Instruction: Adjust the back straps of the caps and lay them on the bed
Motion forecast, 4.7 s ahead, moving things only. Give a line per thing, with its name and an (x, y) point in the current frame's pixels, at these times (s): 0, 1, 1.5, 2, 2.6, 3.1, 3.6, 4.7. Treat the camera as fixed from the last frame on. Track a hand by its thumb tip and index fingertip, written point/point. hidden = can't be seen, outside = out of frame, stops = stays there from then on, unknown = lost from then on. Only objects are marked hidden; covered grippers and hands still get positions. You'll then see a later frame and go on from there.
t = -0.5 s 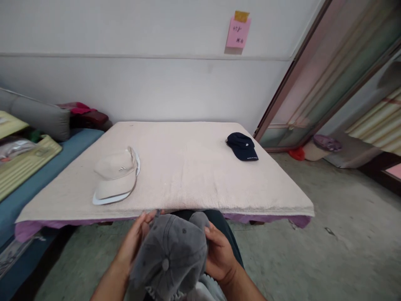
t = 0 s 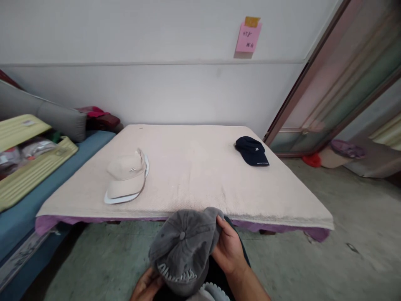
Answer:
gray baseball cap with white lettering: (183, 251) hidden hidden (122, 172) stops
navy baseball cap: (252, 150) (252, 150) (252, 150) (252, 150) (252, 150) (246, 151) (194, 185) (215, 251)
right hand: (216, 216)/(212, 213) (212, 214)/(204, 212) (211, 217)/(205, 216) (222, 212)/(218, 210) (263, 168)/(260, 168) (250, 166)/(250, 168) (208, 216)/(209, 217) (226, 209)/(222, 215)

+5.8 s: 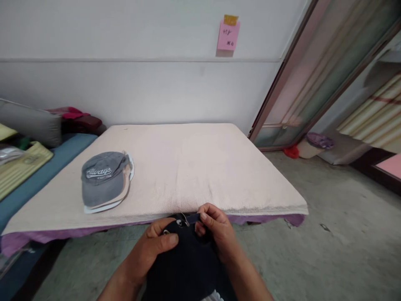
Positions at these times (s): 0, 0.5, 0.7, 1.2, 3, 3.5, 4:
navy baseball cap: (185, 259) (177, 251) (174, 251) (179, 240) (106, 175) (116, 174) (115, 174)
right hand: (200, 212)/(201, 218) (214, 221)/(196, 226) (207, 242)/(195, 235) (202, 207)/(198, 203) (178, 212)/(178, 214) (180, 210)/(180, 212) (184, 208)/(183, 212)

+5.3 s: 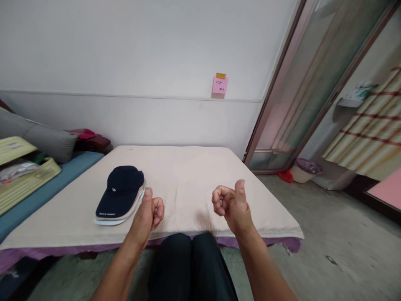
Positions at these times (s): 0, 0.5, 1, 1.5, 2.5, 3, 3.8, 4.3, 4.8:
navy baseball cap: (122, 190) (122, 190) (122, 190) (122, 189) (158, 188) (193, 216) (183, 220) (186, 253) (189, 256)
left hand: (150, 189)/(159, 215) (138, 231)/(139, 232) (111, 221)/(110, 219) (111, 218)/(110, 217) (153, 215)/(151, 212) (176, 249)/(180, 238) (171, 223)/(170, 207) (172, 227)/(177, 223) (177, 232)/(180, 228)
right hand: (241, 178)/(216, 200) (194, 232)/(190, 233) (192, 235)/(187, 235) (192, 237)/(186, 237) (189, 225)/(186, 230) (213, 211)/(211, 201) unknown

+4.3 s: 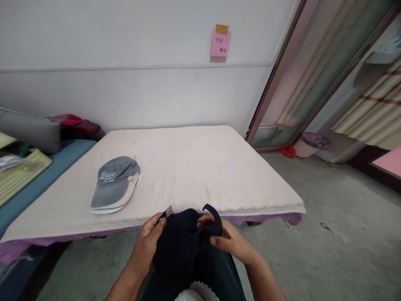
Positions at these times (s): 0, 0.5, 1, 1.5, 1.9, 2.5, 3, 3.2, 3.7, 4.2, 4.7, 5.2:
navy baseball cap: (183, 242) (185, 248) (184, 256) (180, 258) (176, 258) (177, 262) (177, 266) (177, 266) (175, 265) (175, 266) (173, 268) (178, 270)
left hand: (166, 218)/(172, 212) (171, 224)/(175, 218) (173, 227)/(179, 227) (173, 232)/(174, 229) (171, 232)/(173, 229) (175, 234)/(176, 231) (177, 238)/(179, 237) (176, 237)/(179, 237) (173, 235)/(177, 233) (173, 235)/(177, 232) (174, 231)/(177, 233) (181, 234)/(180, 231)
right hand: (210, 236)/(201, 220) (216, 214)/(208, 215) (211, 222)/(206, 233) (201, 231)/(203, 243) (194, 235)/(196, 246) (191, 241)/(187, 255) (190, 240)/(191, 256) (190, 241)/(192, 257) (188, 237)/(190, 251) (185, 237)/(189, 249) (186, 237)/(184, 235) (188, 224)/(179, 225)

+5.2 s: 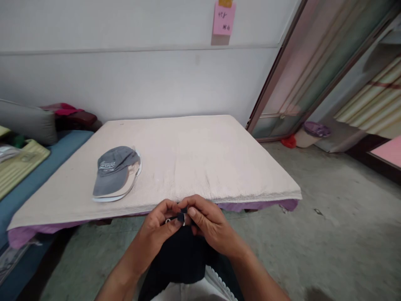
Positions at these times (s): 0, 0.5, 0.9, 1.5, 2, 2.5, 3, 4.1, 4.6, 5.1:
navy baseball cap: (180, 250) (182, 260) (181, 260) (179, 258) (182, 258) (182, 263) (179, 258) (180, 264) stops
left hand: (183, 218)/(182, 215) (185, 225)/(180, 225) (181, 222)/(176, 223) (182, 224)/(176, 226) (186, 232)/(176, 229) (189, 236)/(180, 229) (181, 231)/(176, 227) (179, 226)/(177, 232) (180, 228)/(177, 230) (180, 226)/(175, 233)
right hand: (190, 209)/(180, 209) (184, 216)/(177, 212) (182, 225)/(179, 216) (191, 224)/(187, 217) (192, 228)/(191, 220) (187, 232)/(184, 221) (195, 224)/(189, 215) (190, 225)/(186, 219) (192, 228)/(188, 219) (184, 229)/(190, 236)

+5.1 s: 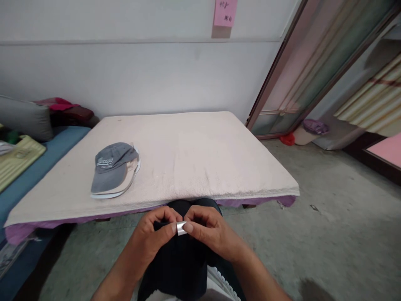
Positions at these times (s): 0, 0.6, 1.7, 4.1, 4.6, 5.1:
navy baseball cap: (181, 260) (185, 258) (179, 243) (234, 113) (238, 131) (234, 130)
left hand: (179, 222)/(174, 230) (176, 228)/(177, 228) (176, 208)/(166, 211) (183, 180)/(182, 180) (182, 183)/(182, 182) (157, 180)/(156, 181)
right hand: (183, 225)/(190, 232) (188, 216)/(194, 227) (191, 209)/(192, 219) (245, 129)/(246, 126) (255, 141)/(254, 142) unknown

